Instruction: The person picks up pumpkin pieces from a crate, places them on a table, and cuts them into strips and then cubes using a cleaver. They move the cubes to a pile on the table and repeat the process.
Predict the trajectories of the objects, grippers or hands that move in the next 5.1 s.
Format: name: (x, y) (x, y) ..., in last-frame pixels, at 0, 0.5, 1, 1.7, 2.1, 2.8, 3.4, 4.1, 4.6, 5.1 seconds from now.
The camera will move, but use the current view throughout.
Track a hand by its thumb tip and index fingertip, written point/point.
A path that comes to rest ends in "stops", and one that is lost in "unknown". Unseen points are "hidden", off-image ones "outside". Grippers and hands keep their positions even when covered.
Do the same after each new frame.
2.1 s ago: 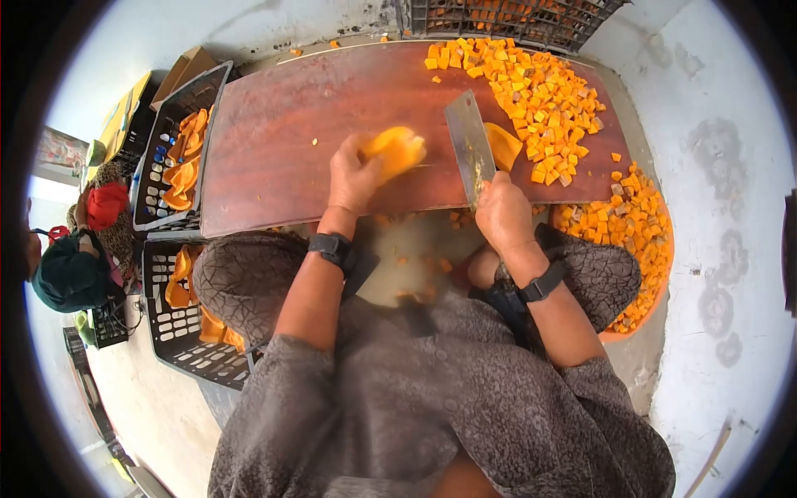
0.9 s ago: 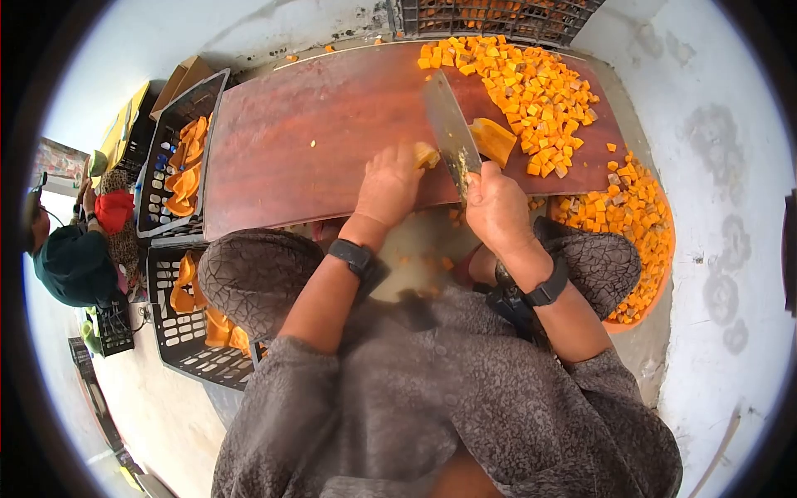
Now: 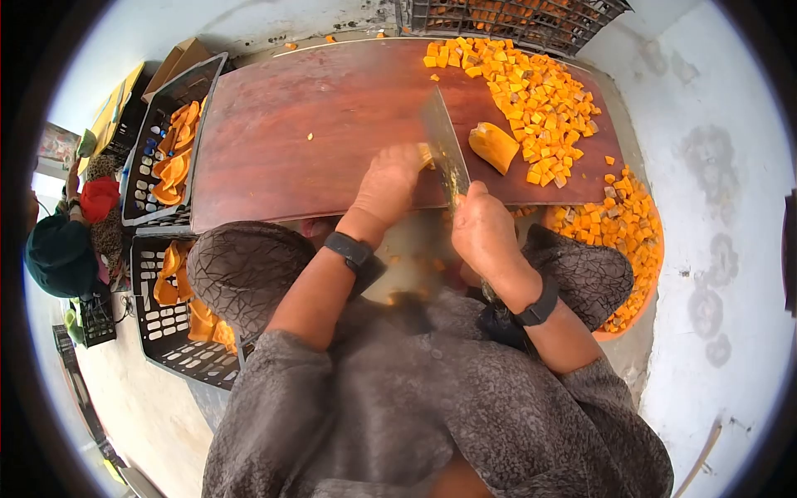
steel cleaver: (445, 142) (442, 141) (430, 129) (454, 122) (527, 149) (530, 158) (530, 161) (530, 162) (530, 162) (537, 159)
curved pumpkin piece: (423, 154) (421, 154) (418, 153) (356, 142) (304, 140) stops
small pumpkin end piece: hidden hidden hidden hidden (462, 141) (444, 172) (227, 118) (201, 166) stops
left hand: (404, 176)/(412, 159) (405, 174)/(413, 160) (405, 172)/(414, 156) (365, 134)/(337, 113) (409, 140)/(410, 115) (437, 175)/(446, 161) (232, 123)/(227, 116) (188, 119)/(188, 114) (470, 128)/(481, 113) (492, 144)/(479, 120)
right hand: (457, 204)/(469, 203) (461, 205)/(470, 204) (443, 184)/(450, 181) (475, 159)/(480, 158) (531, 186)/(535, 190) (532, 197)/(534, 204) stops

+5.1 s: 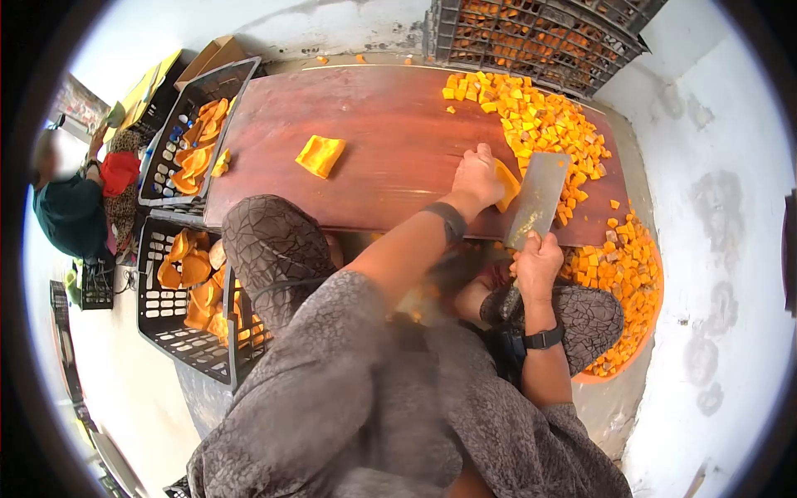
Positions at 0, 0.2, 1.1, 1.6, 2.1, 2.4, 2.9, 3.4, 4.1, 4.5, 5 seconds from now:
steel cleaver: (538, 198) (532, 202) (487, 189) (476, 195) (460, 167) (449, 162) (510, 189) (519, 201) (521, 201) (524, 208) (523, 207)
squarish pumpkin piece: (504, 184) (481, 170) (447, 188) (446, 188) (442, 183) (439, 183) (421, 179) (406, 176) stops
small pumpkin end piece: (222, 163) (222, 163) (222, 163) (222, 163) (222, 163) (222, 163) (222, 163) (222, 163) (222, 163) (225, 153) (210, 177)
small pumpkin end piece: hidden hidden hidden hidden hidden (480, 197) (480, 197) (341, 149) (191, 120) hidden hidden
left hand: (497, 180)/(487, 155) (472, 177)/(474, 160) (438, 204)/(430, 190) (438, 202)/(432, 190) (436, 199)/(434, 189) (431, 200)/(423, 189) (429, 186)/(427, 164) (468, 216)/(480, 204) (196, 129)/(197, 127) (229, 157)/(223, 153) (218, 182)/(218, 181)
right hand: (531, 231)/(528, 238) (526, 235)/(524, 240) (497, 236)/(503, 246) (485, 242)/(495, 246) (471, 210)/(479, 214) (457, 208)/(464, 205) (514, 226)/(519, 232) (518, 239)/(525, 244) (522, 242)/(524, 247) stops

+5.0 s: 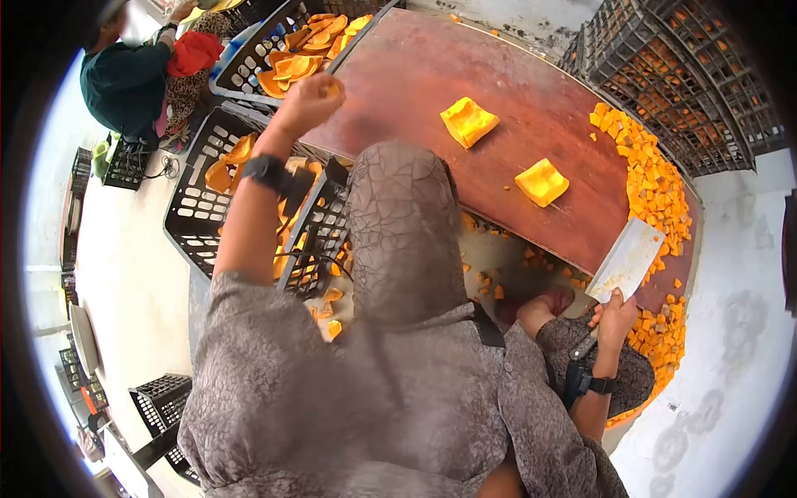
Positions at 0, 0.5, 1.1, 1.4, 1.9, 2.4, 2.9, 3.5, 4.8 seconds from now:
steel cleaver: (626, 260) (628, 258) (627, 253) (627, 253) (626, 254) (612, 237) (611, 238) (610, 238) (593, 230)
squarish pumpkin piece: (542, 182) (542, 182) (542, 182) (549, 191) (549, 206) (553, 210) (554, 212) (552, 225) (558, 220)
left hand: (343, 99)/(341, 98) (354, 143)/(366, 125) (574, 185)/(589, 167) (551, 192)/(566, 173) (545, 207)/(544, 180) (553, 217)/(552, 187) (552, 218)/(557, 188) (552, 223)/(565, 204) (558, 221)/(553, 196)
right hand: (618, 290)/(613, 292) (615, 289)/(611, 294) (610, 290)/(612, 296) (611, 289)/(611, 296) (612, 287)/(615, 292) (606, 272)/(608, 278) (607, 274)/(610, 279) (602, 276)/(606, 282) (592, 275)/(598, 279)

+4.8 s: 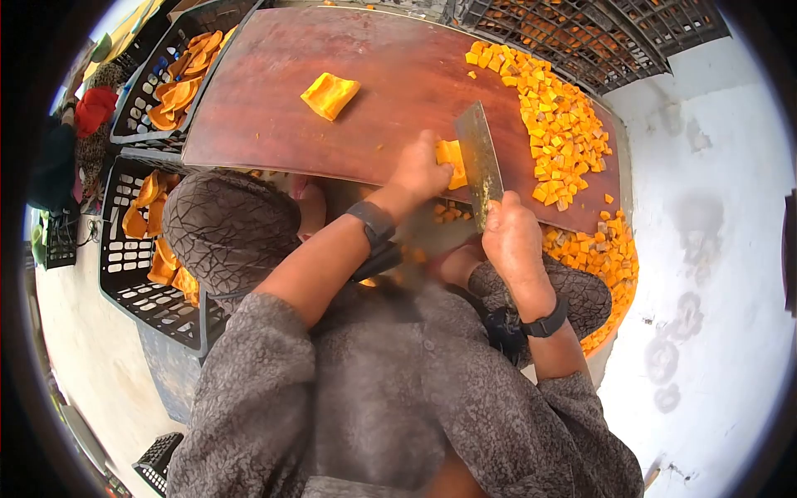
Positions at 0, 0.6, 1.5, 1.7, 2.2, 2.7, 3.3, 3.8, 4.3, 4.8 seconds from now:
steel cleaver: (478, 159) (472, 150) (479, 131) (479, 132) (475, 128) (473, 120) (482, 119) (492, 127) (482, 136) (482, 140)
squarish pumpkin piece: (450, 164) (449, 163) (460, 150) (461, 151) (461, 151) (460, 148) (460, 149) (458, 150) (460, 151) (464, 155)
left hand: (444, 164)/(435, 141) (449, 159)/(433, 144) (463, 149)/(447, 133) (463, 148)/(447, 132) (461, 147)/(445, 134) (461, 146)/(445, 133) (456, 148)/(444, 135) (450, 155)/(443, 132) (460, 169)/(461, 138) (465, 167)/(467, 143)
right hand: (491, 206)/(500, 209) (488, 198)/(495, 199) (491, 175)/(499, 177) (493, 173)/(500, 175) (490, 169)/(496, 171) (485, 166)/(492, 166) (496, 155)/(502, 159) (506, 161)/(512, 163) (503, 176)/(508, 179) (505, 182)/(508, 178)

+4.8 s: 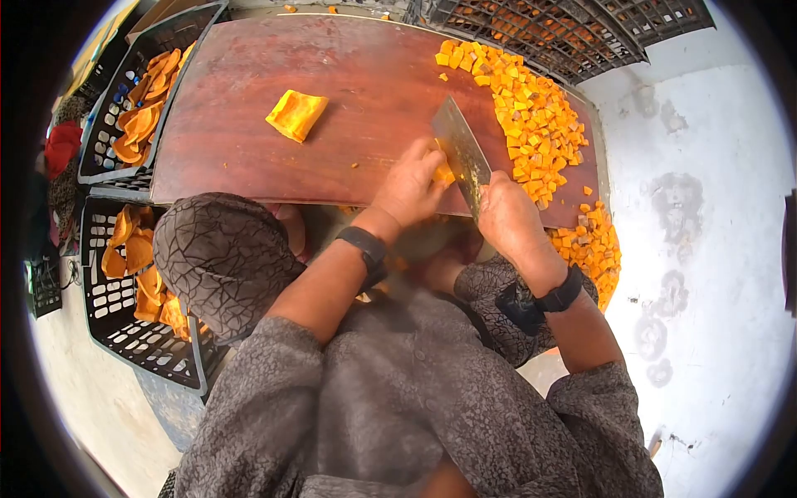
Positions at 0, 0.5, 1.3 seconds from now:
steel cleaver: (461, 153) (458, 146) (446, 118)
squarish pumpkin piece: (442, 168) (444, 166) (439, 148)
right hand: (487, 196)/(490, 191) (479, 182)/(486, 184) (463, 166)/(465, 164)

